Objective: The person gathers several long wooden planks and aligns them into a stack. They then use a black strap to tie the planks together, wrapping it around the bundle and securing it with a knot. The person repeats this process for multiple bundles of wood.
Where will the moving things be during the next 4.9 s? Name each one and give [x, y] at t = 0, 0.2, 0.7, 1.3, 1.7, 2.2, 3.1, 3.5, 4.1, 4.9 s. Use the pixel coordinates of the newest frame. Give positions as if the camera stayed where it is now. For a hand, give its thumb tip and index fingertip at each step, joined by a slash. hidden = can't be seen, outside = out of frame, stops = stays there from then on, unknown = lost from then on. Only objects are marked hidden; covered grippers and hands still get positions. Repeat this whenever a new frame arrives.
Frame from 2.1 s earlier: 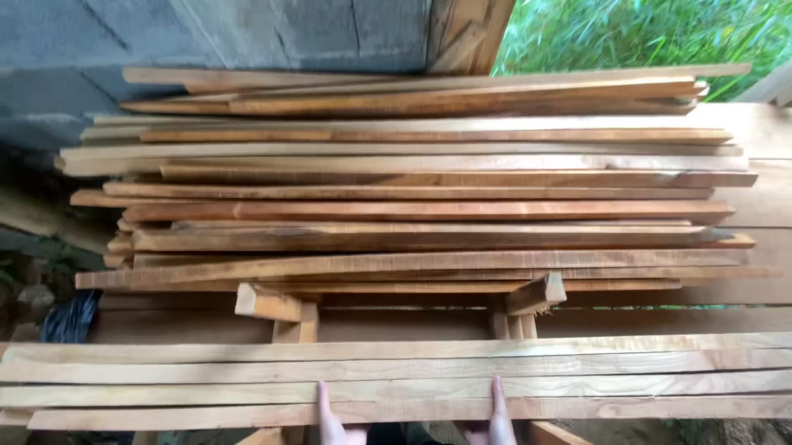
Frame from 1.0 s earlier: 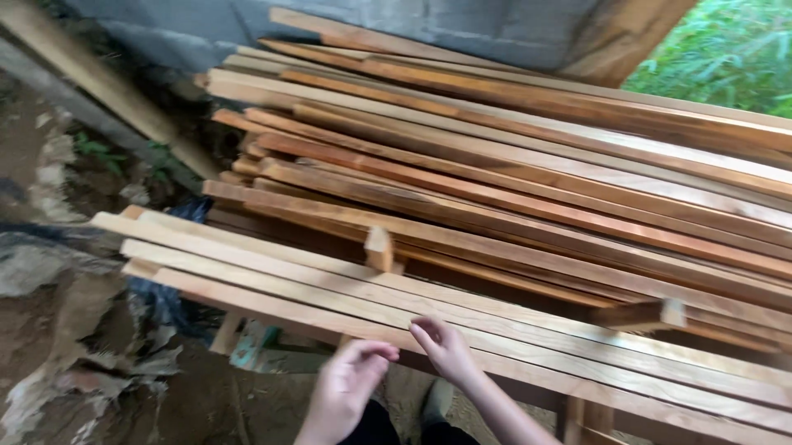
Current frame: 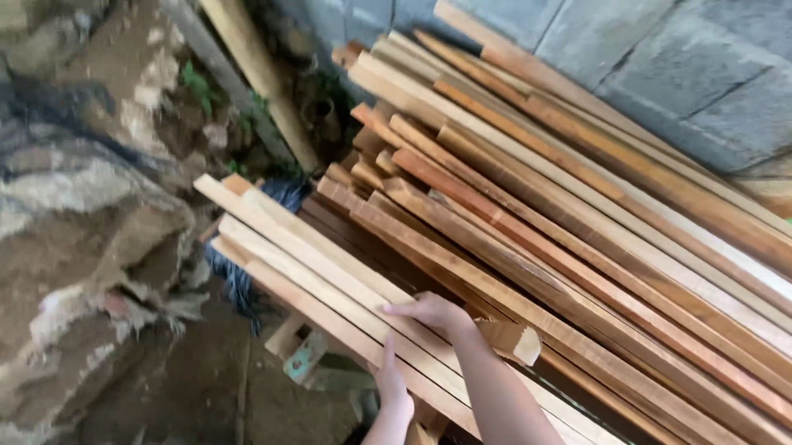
bundle of pale wooden planks: [421, 342] [406, 343] [408, 343] [387, 328] [387, 328] [387, 328] [387, 328] [387, 328] [377, 334] [402, 348]
black tying strap: hidden hidden hidden hidden hidden hidden [403, 279] [383, 276] [417, 339] [428, 328]
left hand: [388, 338]/[383, 345] [379, 341]/[381, 343] [382, 339]/[386, 341] [307, 331]/[317, 330] [235, 300]/[238, 292] [238, 292]/[242, 278] [247, 283]/[241, 276] [282, 320]/[281, 320] [303, 339]/[342, 328] [351, 363]/[358, 365]
right hand: [386, 311]/[415, 307] [378, 315]/[401, 313] [380, 312]/[404, 309] [314, 341]/[316, 335] [257, 303]/[265, 296] [268, 291]/[270, 289] [412, 283]/[408, 277] [396, 284]/[395, 279] [368, 282]/[386, 294] [403, 288]/[400, 286]

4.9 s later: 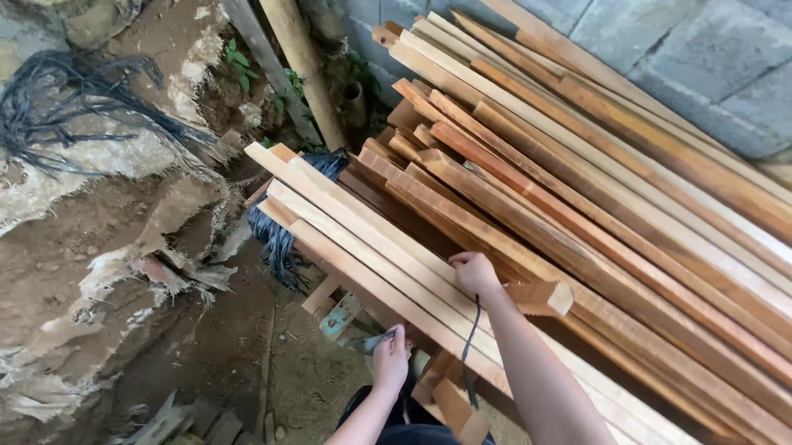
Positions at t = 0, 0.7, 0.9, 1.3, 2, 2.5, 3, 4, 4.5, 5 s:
black tying strap: [476, 303] [452, 293] [438, 274] [453, 251] [466, 243] [462, 244] [448, 277] [442, 281] stops
left hand: [401, 329]/[405, 333] [401, 328]/[411, 326] [381, 317]/[397, 312] [382, 315]/[393, 307] [383, 318]/[390, 315] [424, 318]/[428, 320] [451, 293]/[457, 274] [445, 267]/[440, 275] [449, 266]/[445, 273] [453, 272]/[444, 274]
right hand: [453, 264]/[449, 262] [453, 273]/[445, 266] [449, 266]/[448, 258] [450, 256]/[457, 262] [459, 249]/[452, 257] [453, 253]/[445, 257] [454, 258]/[452, 255] [457, 260]/[450, 264] [453, 264]/[457, 262] [457, 278]/[453, 275]

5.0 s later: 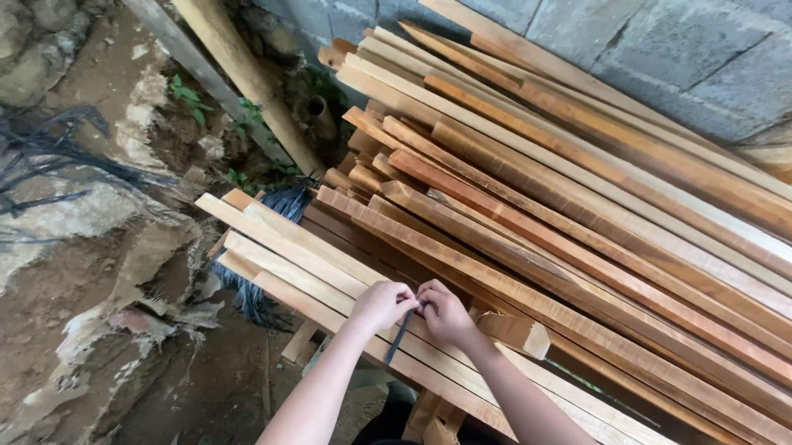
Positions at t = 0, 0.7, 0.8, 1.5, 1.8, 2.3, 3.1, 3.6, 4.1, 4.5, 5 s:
black tying strap: [410, 314] [413, 310] [415, 306] [415, 305] [418, 303] [425, 300] [417, 301] [412, 300] [410, 303] [414, 300] [417, 306]
left hand: [418, 304]/[411, 305] [421, 301]/[411, 303] [421, 298]/[408, 312] [410, 322]/[403, 337] [411, 318]/[405, 332] [420, 310]/[412, 329] [414, 302]/[411, 322] [407, 306]/[402, 326] [403, 316]/[394, 337] [408, 313]/[402, 332] [408, 308]/[405, 324]
right hand: [426, 305]/[421, 303] [427, 292]/[419, 290] [430, 287]/[421, 285] [425, 278]/[420, 288] [420, 289]/[421, 295] [431, 279]/[424, 292] [422, 278]/[418, 292] [421, 274]/[418, 279] [421, 275]/[416, 280] [419, 282]/[416, 293] [431, 277]/[423, 286]

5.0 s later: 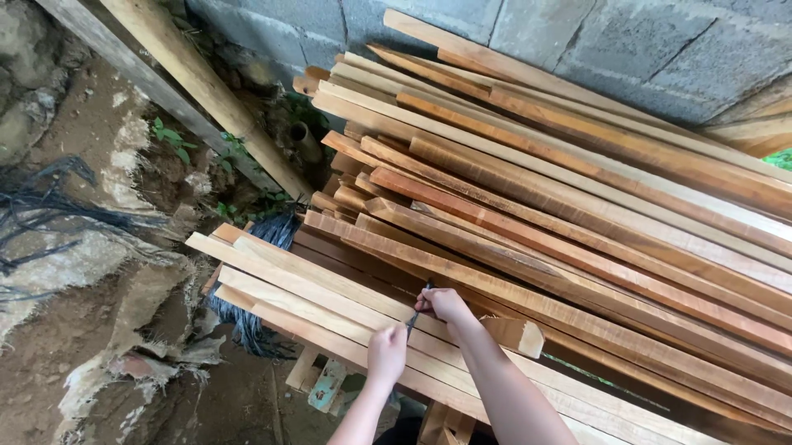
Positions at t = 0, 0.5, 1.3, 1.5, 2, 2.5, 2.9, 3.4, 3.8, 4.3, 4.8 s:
black tying strap: [413, 319] [411, 317] [410, 318] [409, 318] [411, 315] [411, 317] [411, 320] [411, 312] [408, 308] stops
left hand: [403, 323]/[402, 339] [404, 317]/[404, 331] [409, 334]/[407, 353] [407, 335]/[405, 354] [408, 333]/[408, 351] [402, 331]/[399, 353] [396, 292]/[391, 296] [401, 264]/[396, 259] [398, 294]/[395, 297] [407, 292]/[403, 301] [404, 293]/[401, 298]
right hand: [424, 288]/[418, 297] [416, 295]/[412, 300] [418, 285]/[412, 294] [415, 296]/[414, 307] [417, 287]/[411, 297] [419, 286]/[410, 297] [410, 291]/[412, 295] [407, 291]/[407, 303] [411, 288]/[409, 297] [409, 287]/[409, 297] [409, 297]/[407, 289]

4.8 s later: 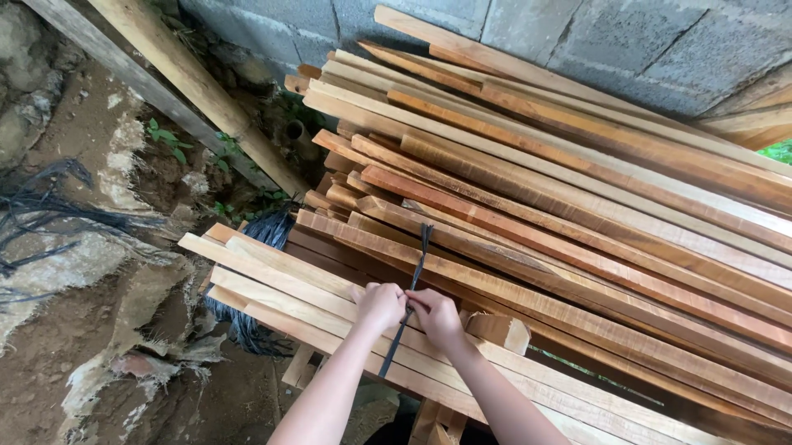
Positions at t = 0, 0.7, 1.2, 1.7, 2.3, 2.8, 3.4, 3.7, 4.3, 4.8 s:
black tying strap: [407, 309] [410, 313] [412, 316] [409, 322] [411, 313] [417, 313] [414, 313] [411, 309] [400, 328] [400, 328]
left hand: [406, 297]/[402, 302] [407, 300]/[404, 303] [408, 304]/[406, 303] [396, 294]/[389, 295] [411, 299]/[404, 302] [414, 300]/[409, 301] [408, 308]/[405, 309] [407, 310]/[404, 306] [365, 340]/[373, 345] [366, 343]/[373, 348]
right hand: [410, 302]/[408, 294] [412, 305]/[412, 311] [412, 313]/[425, 316] [418, 337]/[429, 339] [418, 287]/[412, 296] [418, 279]/[412, 291] [420, 277]/[416, 286] [416, 279]/[412, 288] [383, 325]/[404, 329] [385, 326]/[395, 325]

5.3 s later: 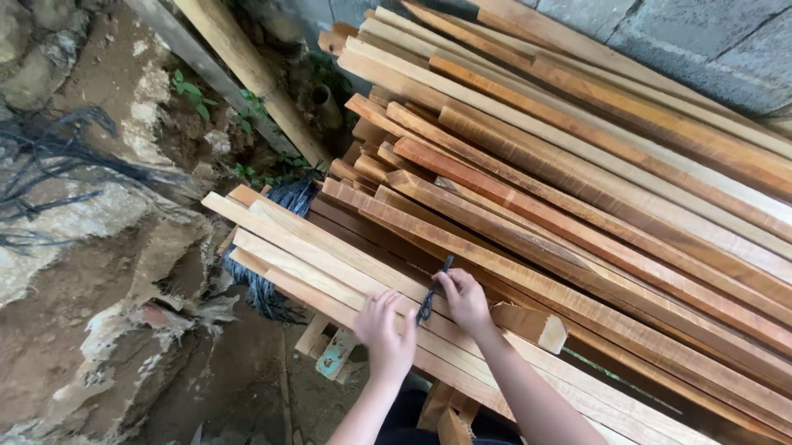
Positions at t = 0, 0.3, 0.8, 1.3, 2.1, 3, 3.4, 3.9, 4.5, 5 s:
bundle of pale wooden planks: [452, 341] [452, 341] [452, 341] [452, 346] [458, 341] [461, 333] [474, 333] [490, 329] stops
left hand: [410, 310]/[398, 298] [435, 294]/[432, 294] [437, 296]/[434, 293] [395, 327]/[380, 339] [397, 322]/[393, 326] [406, 339]/[409, 343] [360, 343]/[363, 340] [266, 311]/[271, 305] [252, 297]/[261, 290] [265, 301]/[265, 288]
right hand: [438, 278]/[435, 278] [443, 268]/[435, 277] [442, 263]/[434, 270] [411, 314]/[444, 306] [410, 316]/[437, 306] [419, 343]/[452, 297] [417, 322]/[450, 292] [254, 350]/[267, 324] [287, 297]/[297, 296] [298, 302]/[300, 297]

